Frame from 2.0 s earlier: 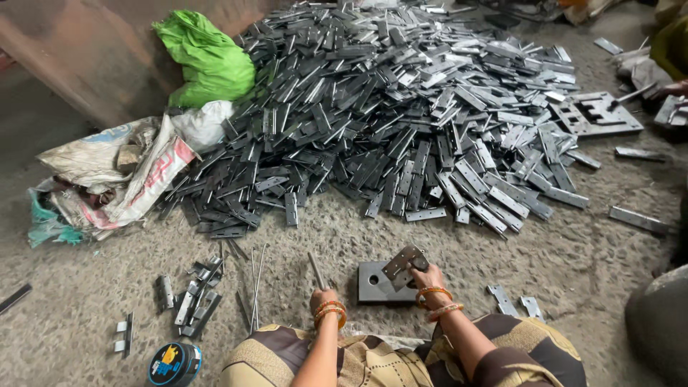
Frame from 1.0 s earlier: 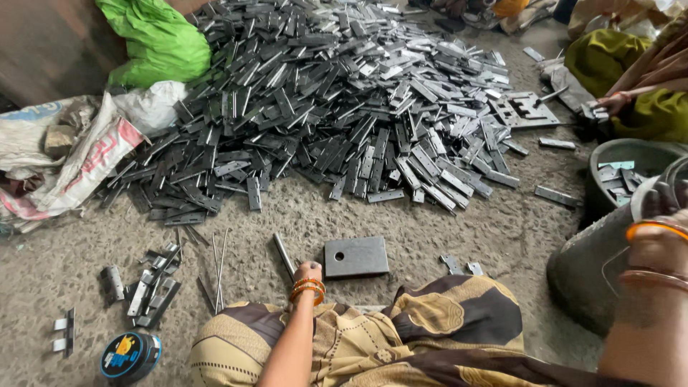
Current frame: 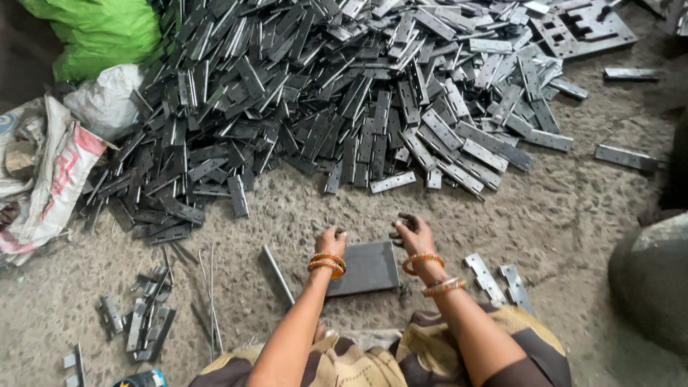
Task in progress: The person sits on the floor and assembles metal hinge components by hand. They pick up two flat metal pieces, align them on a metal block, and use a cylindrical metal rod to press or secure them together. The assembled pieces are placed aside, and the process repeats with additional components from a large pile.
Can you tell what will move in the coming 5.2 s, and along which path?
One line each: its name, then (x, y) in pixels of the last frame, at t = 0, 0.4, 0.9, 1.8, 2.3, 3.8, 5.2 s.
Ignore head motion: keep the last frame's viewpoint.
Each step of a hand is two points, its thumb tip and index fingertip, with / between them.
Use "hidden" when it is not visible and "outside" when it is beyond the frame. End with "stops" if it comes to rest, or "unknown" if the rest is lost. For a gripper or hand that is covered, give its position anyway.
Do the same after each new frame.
dark steel hinge: hidden (347, 158) (349, 185) (370, 244) (382, 245) (379, 260) (387, 260)
steel hinge with holes: (333, 177) (333, 177) (333, 177) (333, 177) (333, 177) (303, 231) (379, 241)
left hand: (345, 230)/(342, 228) (359, 171)/(348, 170) (351, 199)/(348, 201) (363, 266)/(354, 260) (368, 251)/(364, 256) (308, 235)/(306, 239) (382, 255)/(375, 246)
right hand: (399, 222)/(401, 214) (399, 226)/(401, 218) (393, 226)/(396, 218) (368, 250)/(378, 244) (376, 241)/(377, 241) (382, 257)/(394, 240) (381, 232)/(378, 229)

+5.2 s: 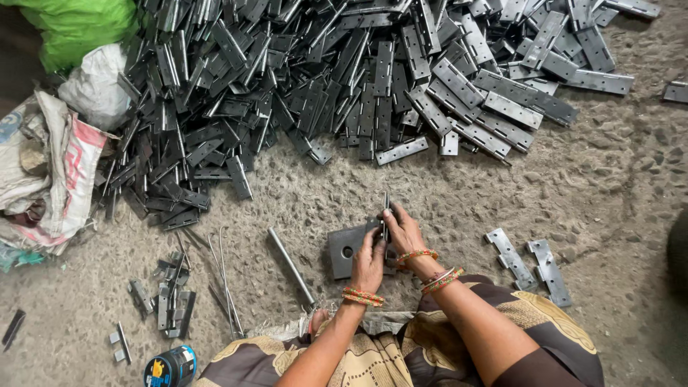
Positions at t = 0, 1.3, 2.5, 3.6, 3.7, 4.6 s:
steel hinge with holes: (386, 220) (286, 199) (335, 236) (384, 243) stops
shiny steel hinge: (401, 151) (401, 151) (401, 151) (403, 144) (404, 143) (345, 205)
left hand: (384, 240)/(379, 228) (304, 226)/(307, 219) (330, 250)/(324, 249) (418, 146)/(418, 138) (418, 147)/(418, 137) (341, 216)/(335, 216)
right hand: (386, 212)/(385, 206) (401, 204)/(393, 202) (395, 222)/(401, 218) (412, 215)/(418, 197) (411, 214)/(419, 195) (404, 220)/(406, 203)

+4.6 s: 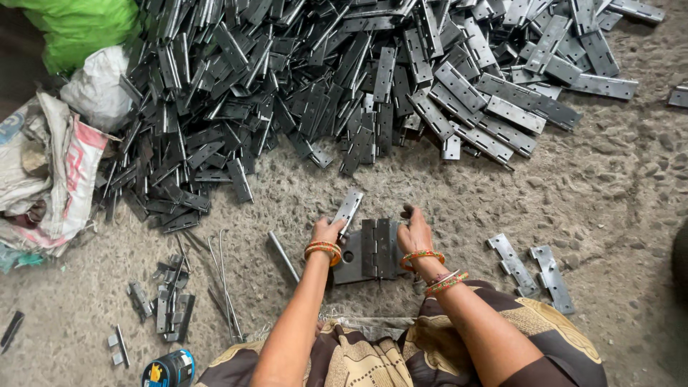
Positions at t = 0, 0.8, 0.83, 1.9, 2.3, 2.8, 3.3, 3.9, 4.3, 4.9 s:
shiny steel hinge: (347, 211) (344, 240) (344, 238) (367, 238) (362, 238) (377, 245) (365, 249) stops
steel hinge with holes: (351, 159) (351, 159) (351, 159) (351, 159) (351, 159) (351, 159) (354, 159) (346, 177) (312, 209) (335, 246)
left hand: (343, 221)/(337, 221) (347, 262)/(337, 259) (347, 262)/(337, 258) (352, 245)/(354, 246) (348, 245)/(355, 243) (368, 264)/(359, 243) (355, 179)/(344, 161) (340, 196)/(335, 191) (311, 214)/(316, 213) (336, 265)/(327, 261)
right hand: (406, 225)/(409, 208) (400, 230)/(399, 211) (399, 231)/(399, 211) (374, 233)/(371, 227) (372, 233)/(370, 224) (387, 245)/(395, 228) (390, 243)/(398, 224) (389, 242)/(397, 226) (389, 241)/(395, 225) (385, 243)/(391, 228)

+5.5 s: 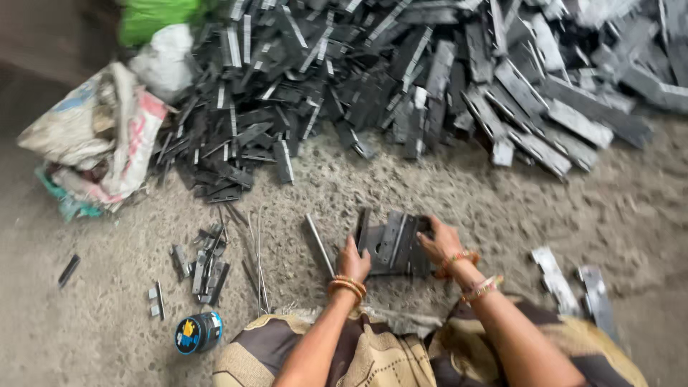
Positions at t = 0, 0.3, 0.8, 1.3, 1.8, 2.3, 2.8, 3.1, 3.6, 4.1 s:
steel hinge with holes: (362, 230) (384, 238) (373, 255) (382, 246) (352, 206) (316, 228) (325, 237) (343, 229) (361, 215) (399, 218)
left hand: (365, 243)/(353, 235) (382, 246)/(373, 239) (374, 272)/(368, 257) (376, 250)/(376, 237) (374, 221)/(380, 217) (335, 241)/(337, 229) (349, 233)/(351, 226) (361, 228)/(360, 225) (369, 220)/(368, 218) (403, 226)/(404, 224)
right hand: (420, 234)/(425, 219) (409, 228)/(413, 220) (396, 238)/(399, 229) (397, 225)/(398, 210) (371, 189)/(370, 187) (347, 184)/(350, 187) (439, 214)/(443, 207) (473, 205)/(477, 201) (461, 207)/(470, 209) (459, 202)/(468, 217)

